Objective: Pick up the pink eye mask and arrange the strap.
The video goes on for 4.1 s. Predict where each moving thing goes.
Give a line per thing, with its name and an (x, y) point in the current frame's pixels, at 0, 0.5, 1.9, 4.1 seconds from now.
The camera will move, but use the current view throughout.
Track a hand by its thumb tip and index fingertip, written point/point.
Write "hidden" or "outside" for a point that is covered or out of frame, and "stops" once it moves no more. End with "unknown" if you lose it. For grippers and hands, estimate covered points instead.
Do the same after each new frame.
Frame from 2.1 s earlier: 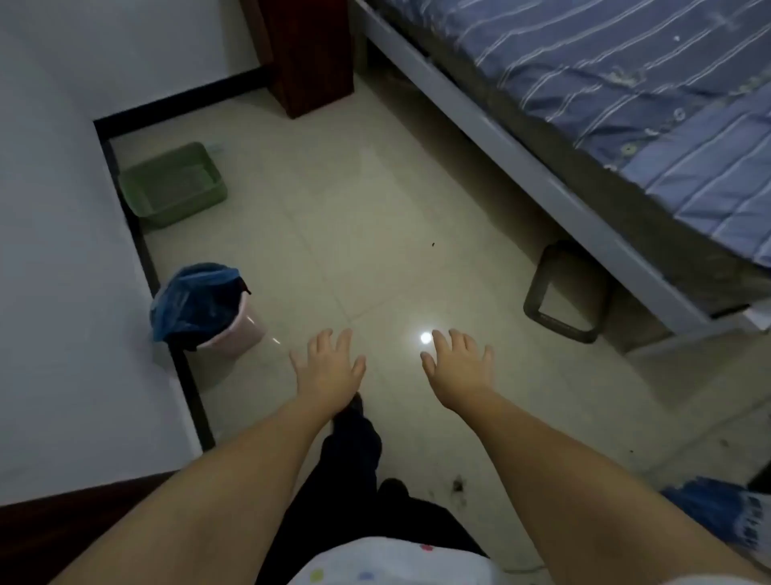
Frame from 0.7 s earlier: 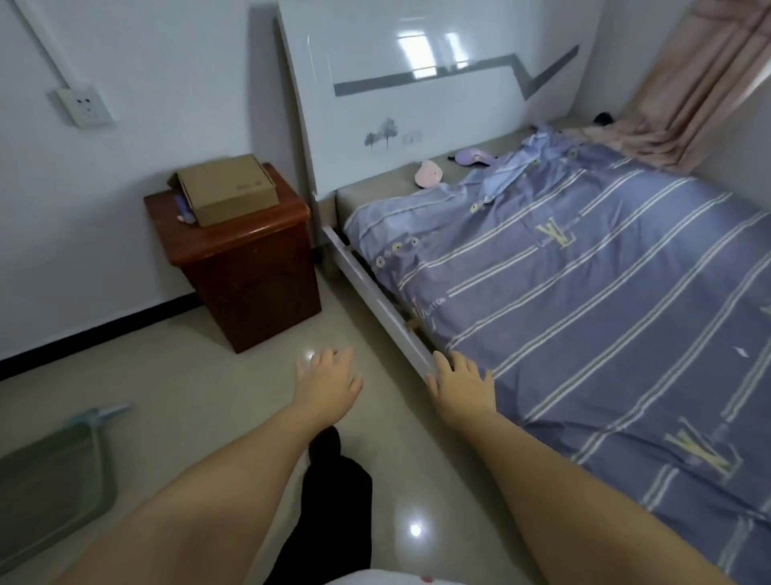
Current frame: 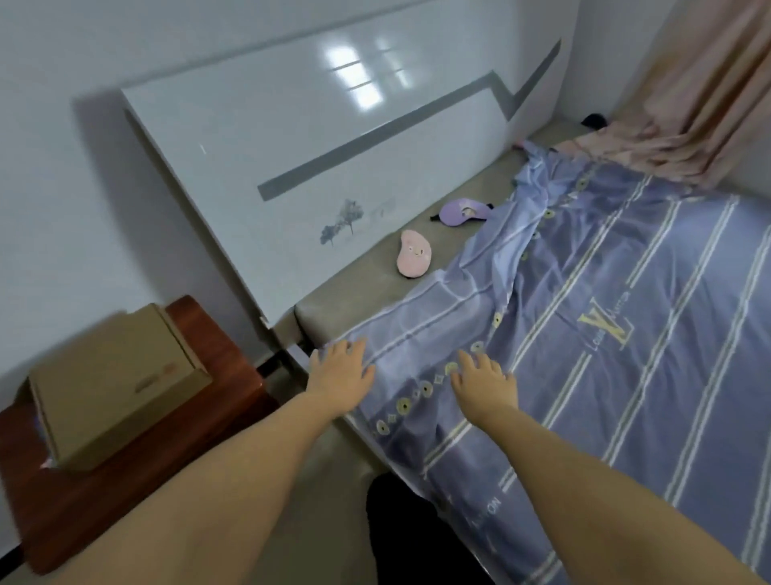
pink eye mask: (413, 253) (413, 253) (424, 194) (253, 415)
left hand: (372, 363)/(362, 339) (388, 262)/(381, 253) (414, 180)/(403, 172) (191, 422)/(194, 373)
right hand: (455, 368)/(460, 350) (436, 256)/(443, 251) (444, 186)/(457, 199) (205, 363)/(206, 362)

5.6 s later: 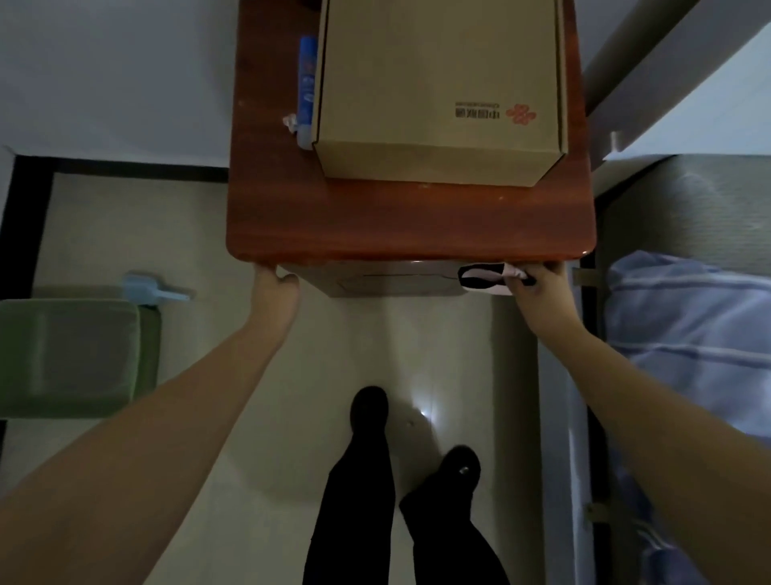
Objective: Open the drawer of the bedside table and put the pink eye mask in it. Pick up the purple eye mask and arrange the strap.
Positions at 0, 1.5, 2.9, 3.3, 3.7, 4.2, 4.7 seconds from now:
pink eye mask: (489, 279) (374, 302) hidden hidden hidden hidden hidden
wooden bedside table drawer: (410, 267) (440, 295) stops
left hand: (289, 279)/(274, 239) (337, 299)/(338, 293) outside outside outside outside outside
right hand: (506, 275)/(504, 269) (388, 304)/(383, 301) outside outside outside outside outside

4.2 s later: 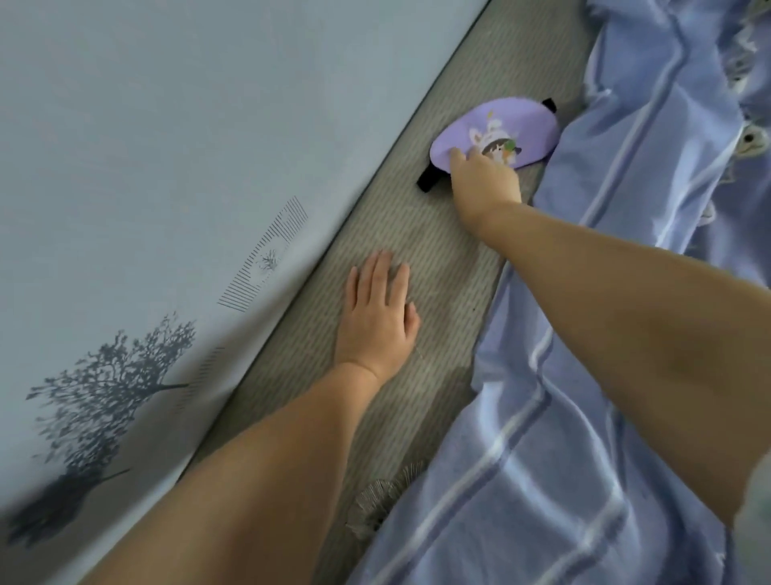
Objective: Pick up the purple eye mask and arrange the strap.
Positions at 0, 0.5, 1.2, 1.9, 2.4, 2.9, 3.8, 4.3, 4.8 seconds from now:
purple eye mask: (495, 134) (529, 398) hidden hidden hidden hidden hidden hidden hidden
left hand: (405, 307)/(397, 273) (470, 335)/(503, 325) unknown
right hand: (475, 181)/(463, 147) (633, 317)/(622, 335) unknown

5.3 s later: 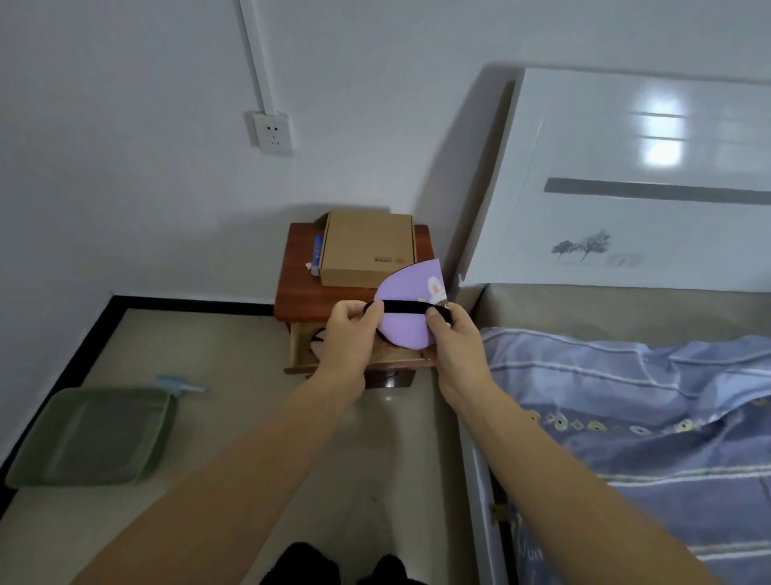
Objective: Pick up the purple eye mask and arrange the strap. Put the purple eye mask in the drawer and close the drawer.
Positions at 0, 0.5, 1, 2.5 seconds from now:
purple eye mask: (410, 305) (390, 360) (375, 347) hidden
wooden bedside table drawer: (376, 353) (376, 353) (376, 353) (357, 323)
left hand: (380, 301)/(379, 307) (373, 347)/(379, 355) (358, 342)/(359, 347) (324, 314)/(325, 314)
right hand: (427, 311)/(418, 307) (400, 348)/(396, 360) (385, 347)/(387, 352) (393, 325)/(394, 322)

